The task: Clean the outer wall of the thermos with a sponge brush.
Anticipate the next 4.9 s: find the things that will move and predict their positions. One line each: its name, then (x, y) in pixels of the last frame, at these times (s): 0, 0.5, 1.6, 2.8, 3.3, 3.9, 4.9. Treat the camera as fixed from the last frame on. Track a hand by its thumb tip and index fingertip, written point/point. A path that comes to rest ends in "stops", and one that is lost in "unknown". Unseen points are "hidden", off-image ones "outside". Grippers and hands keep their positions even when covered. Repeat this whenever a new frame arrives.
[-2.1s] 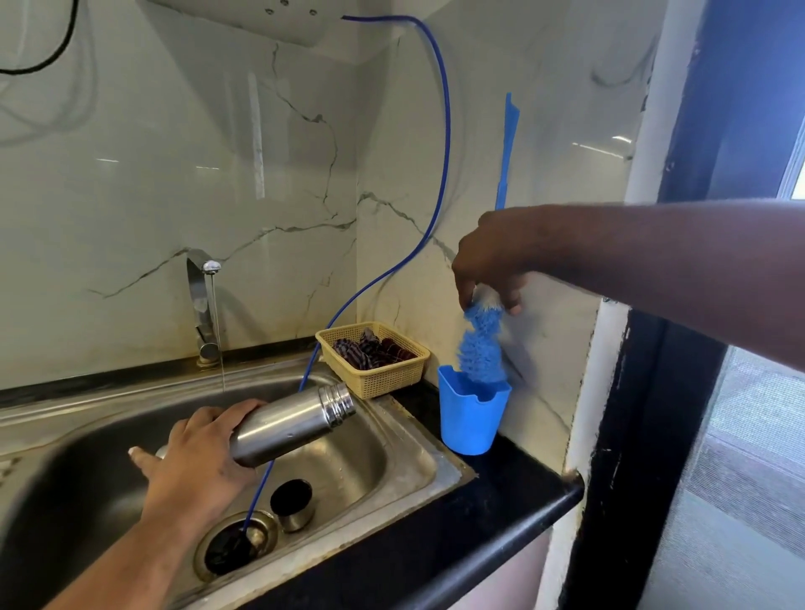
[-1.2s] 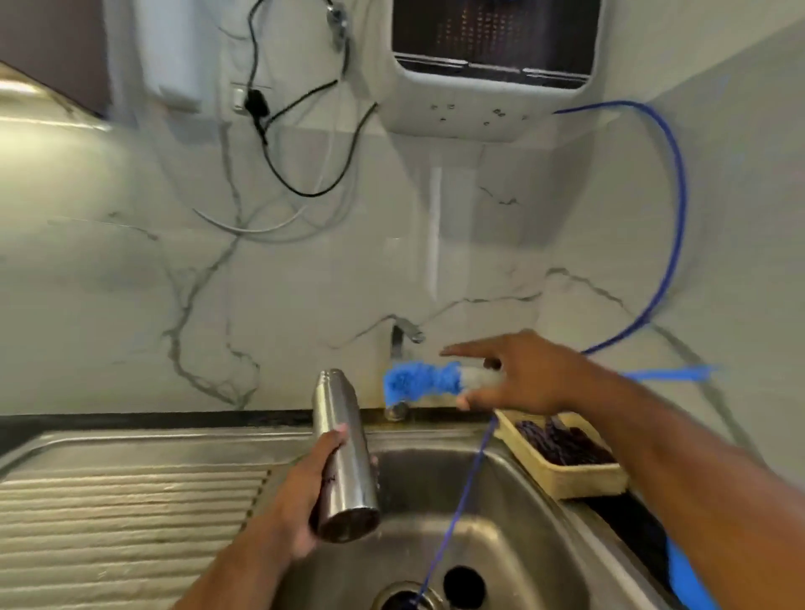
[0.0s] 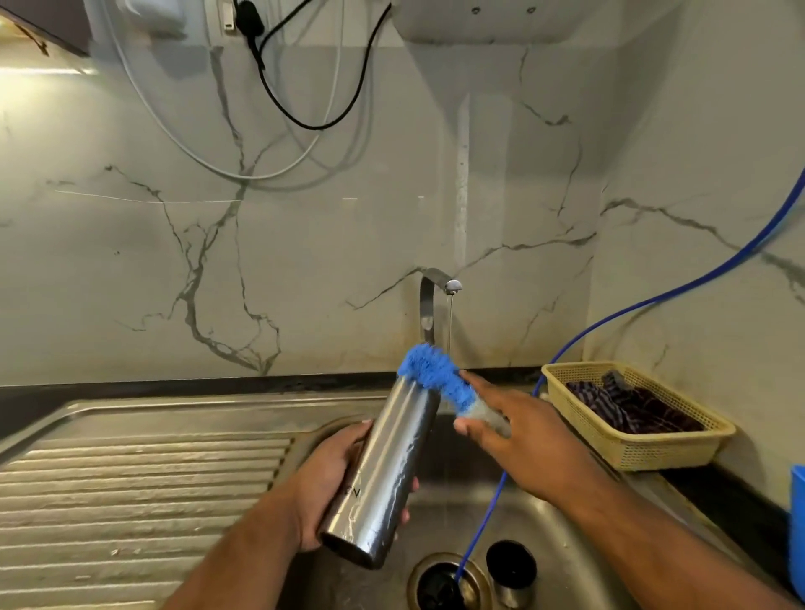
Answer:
stainless steel thermos: (384, 463) (381, 472) (376, 471) (374, 456) (386, 483) stops
blue long-handled bottle brush: (473, 405) (461, 443) (465, 427) (450, 501) (472, 425) (485, 412) (495, 403)
left hand: (372, 422)/(409, 456) (374, 422)/(406, 458) (368, 420)/(399, 454) (356, 419)/(374, 444) (385, 426)/(406, 465) (395, 425)/(411, 477) (361, 404)/(409, 451)
right hand: (452, 425)/(456, 362) (445, 457)/(430, 394) (443, 445)/(432, 383) (433, 520)/(403, 459) (451, 441)/(444, 381) (464, 421)/(466, 364) (469, 412)/(474, 358)

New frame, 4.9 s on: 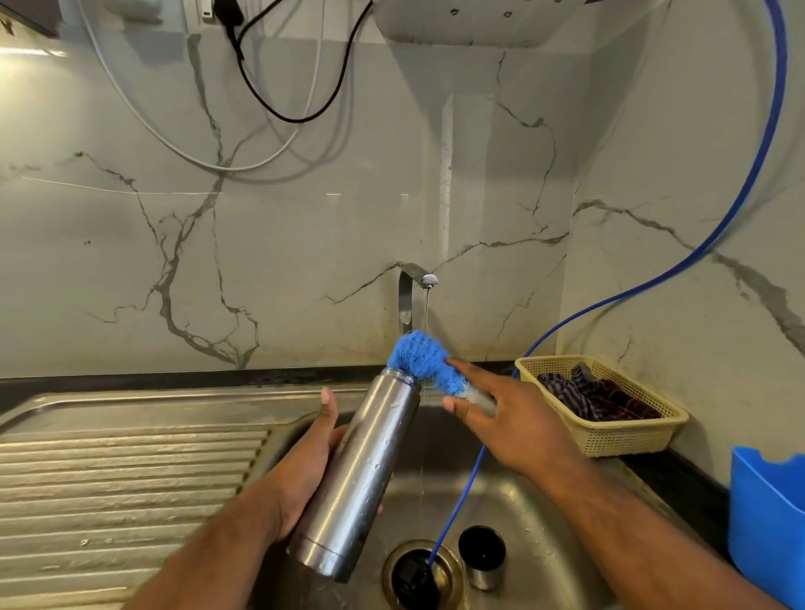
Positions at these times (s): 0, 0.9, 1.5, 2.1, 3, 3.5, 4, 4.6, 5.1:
stainless steel thermos: (361, 470) (358, 464) (352, 454) (347, 447) (354, 469) (351, 475) (352, 471) (349, 471) (350, 461)
blue long-handled bottle brush: (467, 391) (436, 427) (422, 463) (421, 498) (447, 402) (434, 426) (435, 432) (444, 410) (426, 439)
left hand: (337, 392)/(384, 439) (343, 417)/(367, 444) (337, 407)/(362, 433) (337, 396)/(349, 421) (347, 411)/(375, 445) (354, 408)/(374, 443) (360, 410)/(375, 445) (341, 403)/(382, 433) (347, 407)/(369, 430)
right hand: (441, 400)/(447, 349) (415, 447)/(405, 387) (407, 494)/(379, 430) (405, 523)/(369, 462) (421, 418)/(420, 365) (414, 447)/(405, 384) (414, 451)/(403, 385) (421, 429)/(414, 370) (407, 464)/(389, 404)

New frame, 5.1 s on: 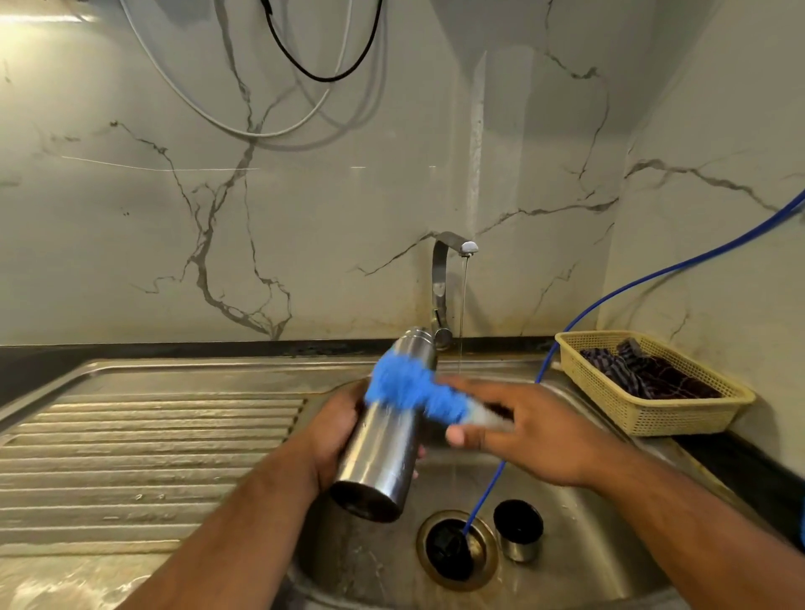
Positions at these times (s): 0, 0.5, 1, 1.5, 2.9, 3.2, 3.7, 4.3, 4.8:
stainless steel thermos: (387, 431) (392, 427) (394, 419) (385, 436) (394, 446) (403, 441) (387, 420) (379, 425) (404, 440)
blue long-handled bottle brush: (470, 411) (473, 399) (470, 471) (476, 396) (479, 390) (491, 375) (466, 439) (470, 402) (499, 367)
left hand: (385, 377)/(406, 401) (398, 371)/(402, 394) (384, 375)/(395, 399) (390, 369)/(410, 400) (397, 375)/(416, 406) (400, 371)/(419, 401) (386, 363)/(404, 391) (387, 356)/(393, 390) (432, 388)/(424, 407)
right hand: (450, 435)/(431, 375) (449, 426)/(435, 361) (459, 497)/(415, 438) (450, 417)/(442, 356) (458, 409)/(445, 345) (465, 390)/(463, 324) (450, 474)/(415, 405) (446, 434)/(429, 368) (474, 385)/(475, 324)

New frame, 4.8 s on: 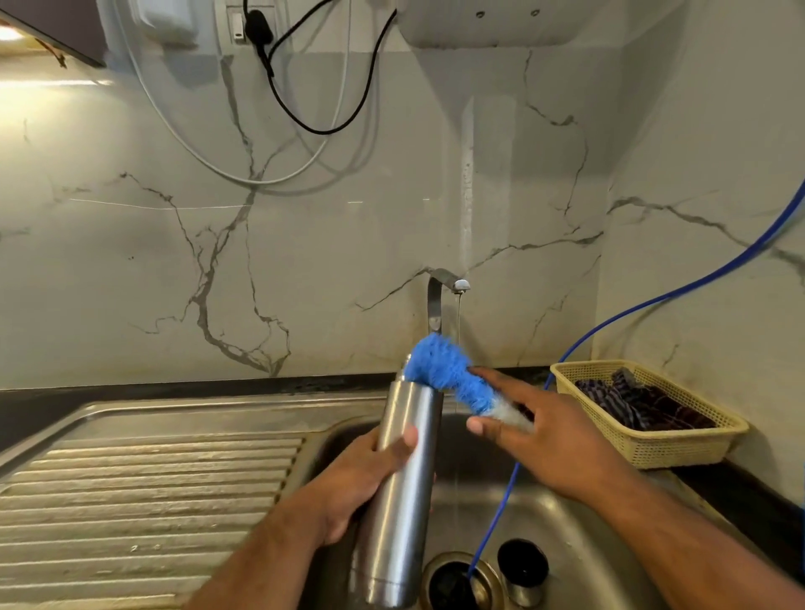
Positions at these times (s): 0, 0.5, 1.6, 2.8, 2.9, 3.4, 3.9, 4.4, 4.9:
stainless steel thermos: (402, 480) (393, 480) (413, 450) (411, 453) (411, 457) (400, 474) (400, 478) (389, 473) (388, 470)
blue long-handled bottle brush: (493, 404) (480, 420) (486, 405) (499, 398) (500, 400) (502, 400) (494, 405) (500, 402) (500, 396)
left hand: (428, 427)/(422, 445) (432, 450)/(416, 428) (451, 466)/(417, 410) (442, 447)/(424, 404) (450, 442)/(423, 399) (439, 444)/(416, 417) (422, 408)/(426, 416) (424, 417)/(412, 402) (426, 423)/(408, 401)
right hand: (469, 423)/(468, 362) (459, 439)/(451, 376) (465, 421)/(457, 365) (483, 406)/(476, 352) (483, 409)/(476, 355) (480, 415)/(472, 359) (476, 420)/(467, 363) (478, 418)/(472, 365) (481, 412)/(472, 358)

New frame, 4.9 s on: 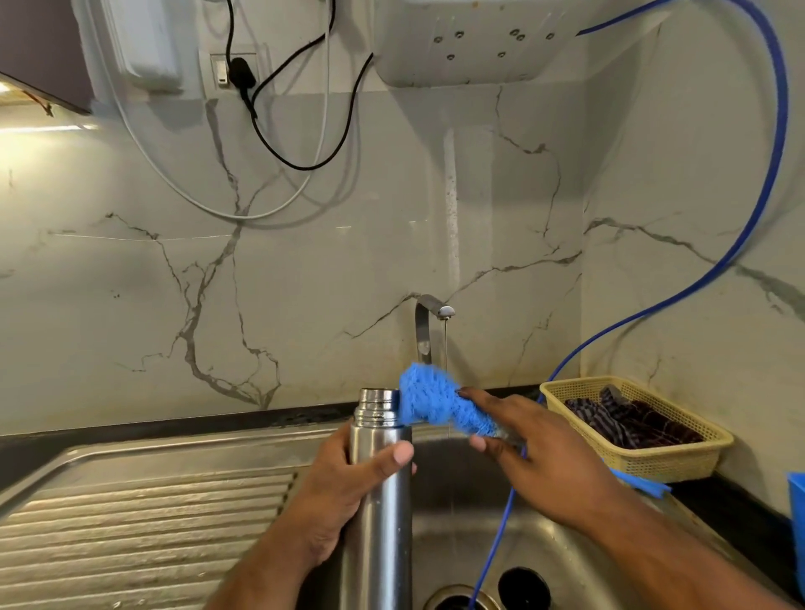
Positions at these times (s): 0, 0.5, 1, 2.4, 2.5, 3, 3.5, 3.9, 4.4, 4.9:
stainless steel thermos: (379, 506) (370, 488) (366, 463) (392, 470) (394, 466) (347, 448) (390, 512) (376, 510) (396, 523) (402, 516)
blue long-handled bottle brush: (488, 423) (471, 428) (486, 425) (473, 437) (473, 437) (469, 447) (484, 435) (486, 437) (476, 436) (507, 411)
left hand: (415, 455)/(398, 431) (406, 437)/(371, 407) (418, 450)/(378, 402) (442, 474)/(403, 413) (439, 471)/(403, 413) (391, 441)/(343, 399) (426, 463)/(400, 421) (423, 457)/(391, 412) (434, 459)/(411, 421) (445, 468)/(418, 430)
right hand: (470, 440)/(458, 386) (454, 441)/(449, 380) (465, 439)/(460, 383) (458, 464)/(451, 385) (457, 464)/(449, 386) (450, 472)/(439, 403) (466, 457)/(441, 400) (469, 452)/(448, 402) (461, 449)/(439, 405) (493, 416)/(472, 378)

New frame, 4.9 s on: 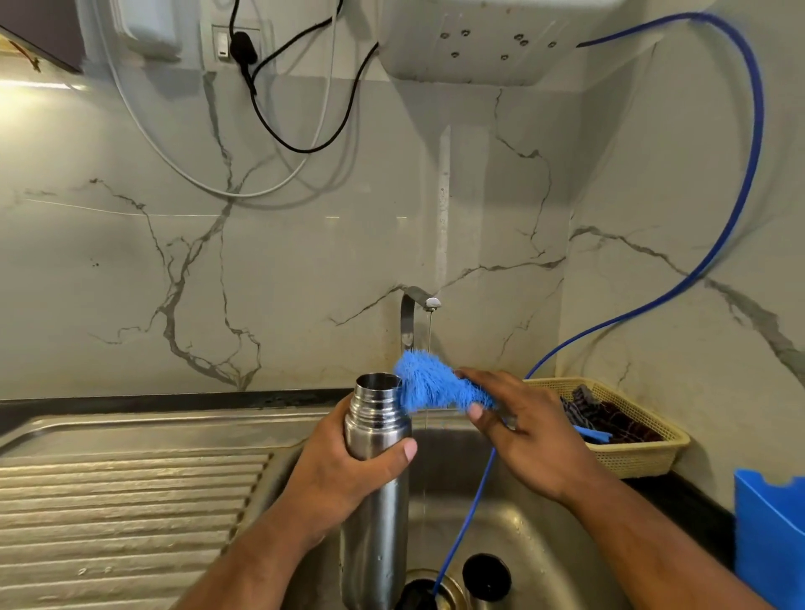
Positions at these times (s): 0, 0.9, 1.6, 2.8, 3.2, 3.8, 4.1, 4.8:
stainless steel thermos: (376, 493) (388, 507) (353, 490) (337, 408) (385, 401) (394, 430) (370, 430) (369, 424)
blue long-handled bottle brush: (484, 399) (474, 386) (428, 424) (464, 421) (493, 400) (454, 415) (465, 397) (474, 395)
left hand: (421, 449)/(398, 413) (445, 487)/(426, 437) (388, 446)/(370, 412) (272, 371)/(290, 368) (335, 394)/(358, 403) (413, 469)/(402, 412) (415, 460)/(387, 398) (404, 457)/(380, 397)
right hand: (470, 403)/(453, 366) (476, 396)/(453, 354) (418, 430)/(403, 387) (413, 494)/(421, 373) (449, 433)/(456, 351) (418, 449)/(415, 368) (447, 387)/(436, 366) (445, 392)/(445, 367)

